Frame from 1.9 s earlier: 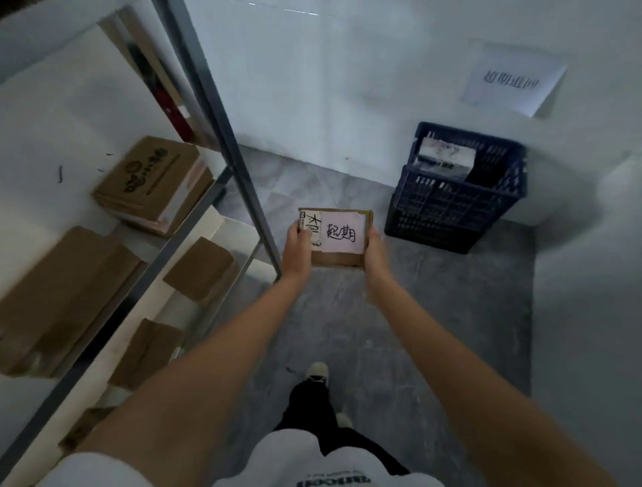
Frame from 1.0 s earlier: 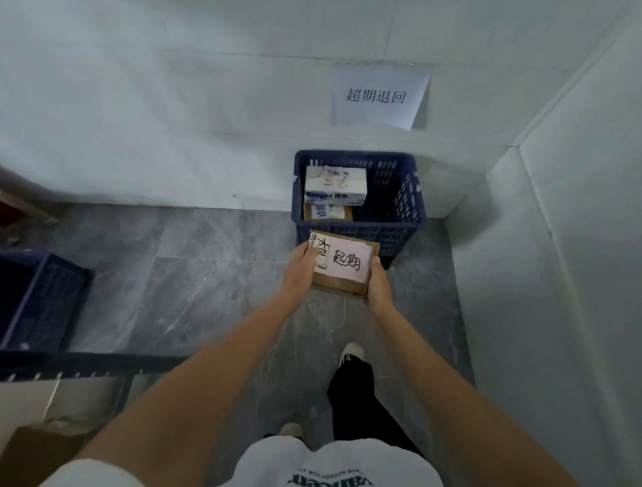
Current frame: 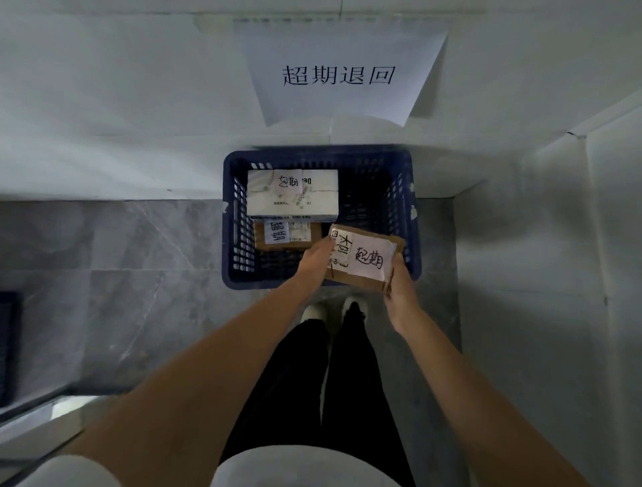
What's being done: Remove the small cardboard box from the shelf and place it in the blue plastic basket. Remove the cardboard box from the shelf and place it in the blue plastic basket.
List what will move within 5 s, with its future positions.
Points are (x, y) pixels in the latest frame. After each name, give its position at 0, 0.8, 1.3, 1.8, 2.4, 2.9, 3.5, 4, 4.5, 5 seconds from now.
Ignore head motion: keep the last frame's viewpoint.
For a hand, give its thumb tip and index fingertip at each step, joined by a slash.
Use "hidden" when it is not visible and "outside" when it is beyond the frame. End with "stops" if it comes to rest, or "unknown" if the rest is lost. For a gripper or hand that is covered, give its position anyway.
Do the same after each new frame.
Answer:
small cardboard box with pink note: (362, 257) (365, 230) (354, 223) (358, 210) (363, 203) (362, 203) (362, 203) hidden hidden hidden
left hand: (337, 237)/(337, 245) (343, 234)/(341, 223) (340, 235)/(331, 230) (340, 231)/(336, 227) (344, 233)/(337, 220) (334, 201)/(335, 191) (191, 52)/outside unknown
right hand: (392, 253)/(373, 255) (387, 231)/(376, 235) (369, 233)/(368, 227) (374, 219)/(374, 214) (378, 211)/(374, 217) (382, 191)/(390, 179) (239, 9)/outside unknown

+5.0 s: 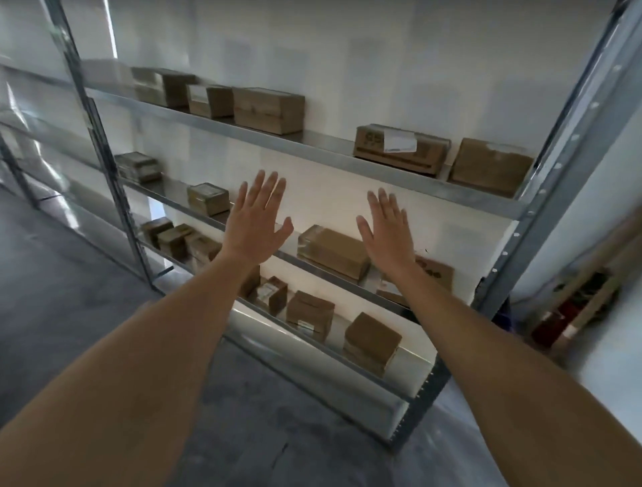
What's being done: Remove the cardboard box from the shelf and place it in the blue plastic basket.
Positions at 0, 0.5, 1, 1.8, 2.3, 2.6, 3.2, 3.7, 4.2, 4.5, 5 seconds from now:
long cardboard box with shipping label: (334, 251) (334, 251) (334, 251) (334, 244) (326, 238) (317, 246) stops
cardboard box with black logo and white note: (426, 278) (426, 278) (426, 278) (426, 278) (426, 278) (426, 278) (414, 278) (414, 279) (403, 271) (397, 267) (394, 277)
left hand: (290, 216)/(281, 177) (322, 230)/(319, 206) (321, 225)/(319, 211) (295, 219)/(301, 227) (296, 212)/(297, 223) (290, 231)/(291, 226) (377, 245)/(381, 244) (381, 242)/(390, 251) (379, 230)/(386, 242) (381, 220)/(384, 228) (394, 229)/(389, 237)
right hand: (361, 216)/(372, 191) (356, 232)/(367, 222) (348, 241)/(362, 235) (367, 233)/(367, 246) (358, 232)/(353, 239) (341, 251)/(343, 252) (438, 250)/(446, 254) (456, 264)/(450, 275) (448, 252)/(436, 261) (424, 255)/(414, 273) (415, 246)/(404, 265)

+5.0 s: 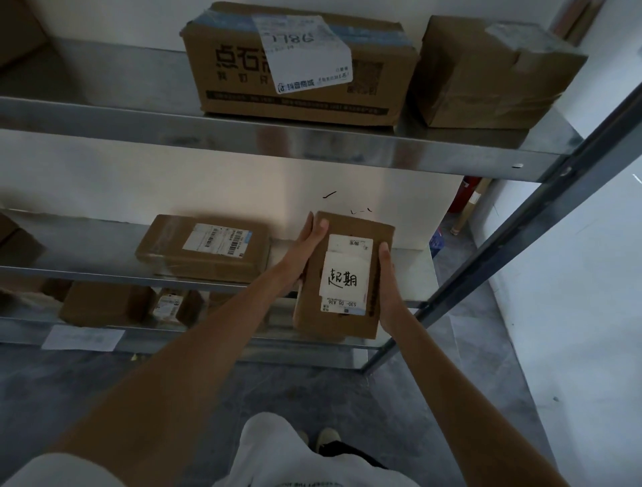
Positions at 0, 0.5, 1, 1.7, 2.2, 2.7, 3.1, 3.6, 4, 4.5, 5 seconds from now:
cardboard box with black logo and white note: (344, 276) (331, 283) (389, 367) outside outside outside outside outside outside outside outside
left hand: (331, 221)/(320, 219) (313, 246)/(314, 240) (385, 329)/(382, 337) outside outside outside outside outside outside outside outside
right hand: (372, 242)/(354, 257) (358, 252)/(357, 259) (438, 367)/(429, 373) outside outside outside outside outside outside outside outside

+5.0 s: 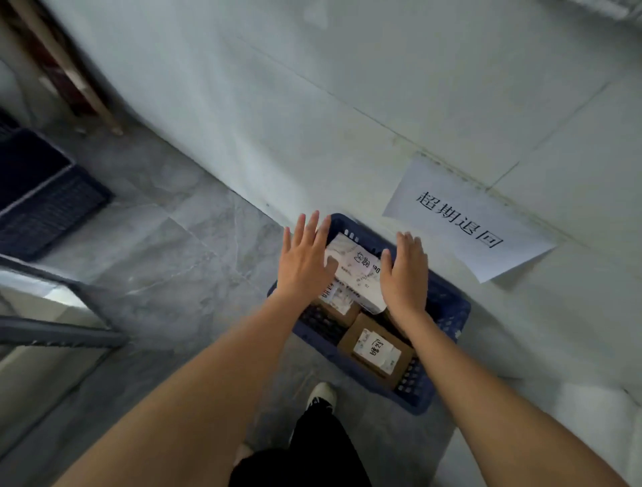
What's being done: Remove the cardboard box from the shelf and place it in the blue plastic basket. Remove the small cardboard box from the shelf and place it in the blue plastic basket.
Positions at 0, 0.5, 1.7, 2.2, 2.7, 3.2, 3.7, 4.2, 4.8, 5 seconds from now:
left hand: (331, 253)/(325, 212) outside unknown
right hand: (386, 249)/(400, 232) outside unknown

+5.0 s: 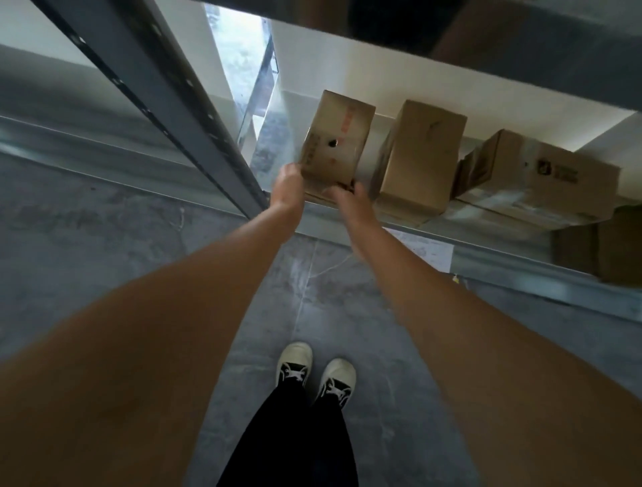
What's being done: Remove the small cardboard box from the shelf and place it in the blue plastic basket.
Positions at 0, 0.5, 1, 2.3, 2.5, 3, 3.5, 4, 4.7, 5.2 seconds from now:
small cardboard box with white note and barcode: (336, 144) (336, 178) (332, 213) outside hidden hidden hidden hidden hidden hidden
left hand: (294, 169)/(304, 168) (294, 143)/(311, 132) (323, 173)/(298, 156) outside unknown
right hand: (321, 190)/(335, 182) (376, 136)/(352, 157) (369, 159)/(360, 170) outside outside unknown

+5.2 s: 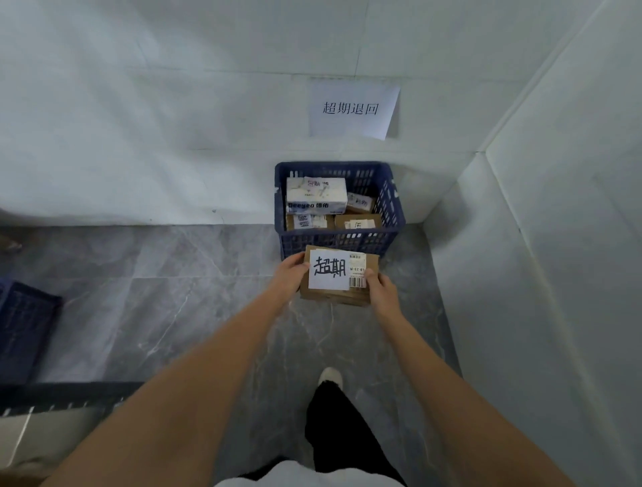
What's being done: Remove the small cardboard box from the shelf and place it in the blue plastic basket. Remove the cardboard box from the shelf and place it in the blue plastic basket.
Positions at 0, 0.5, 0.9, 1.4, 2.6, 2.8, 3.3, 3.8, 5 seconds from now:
small cardboard box with white note and barcode: (339, 275) (352, 185) (373, 166) (368, 175) (369, 137) (369, 137) hidden hidden hidden
left hand: (309, 263)/(310, 254) (327, 196)/(327, 194) (355, 172)/(358, 178) (352, 186)/(354, 188) (345, 146)/(331, 136) (315, 138)/(299, 123) (138, 223)/(73, 209) outside unknown
right hand: (370, 270)/(366, 271) (371, 200)/(369, 204) (385, 185)/(388, 194) (374, 188)/(379, 194) (356, 151)/(355, 147) (324, 137)/(320, 126) (160, 192)/(134, 169) outside unknown

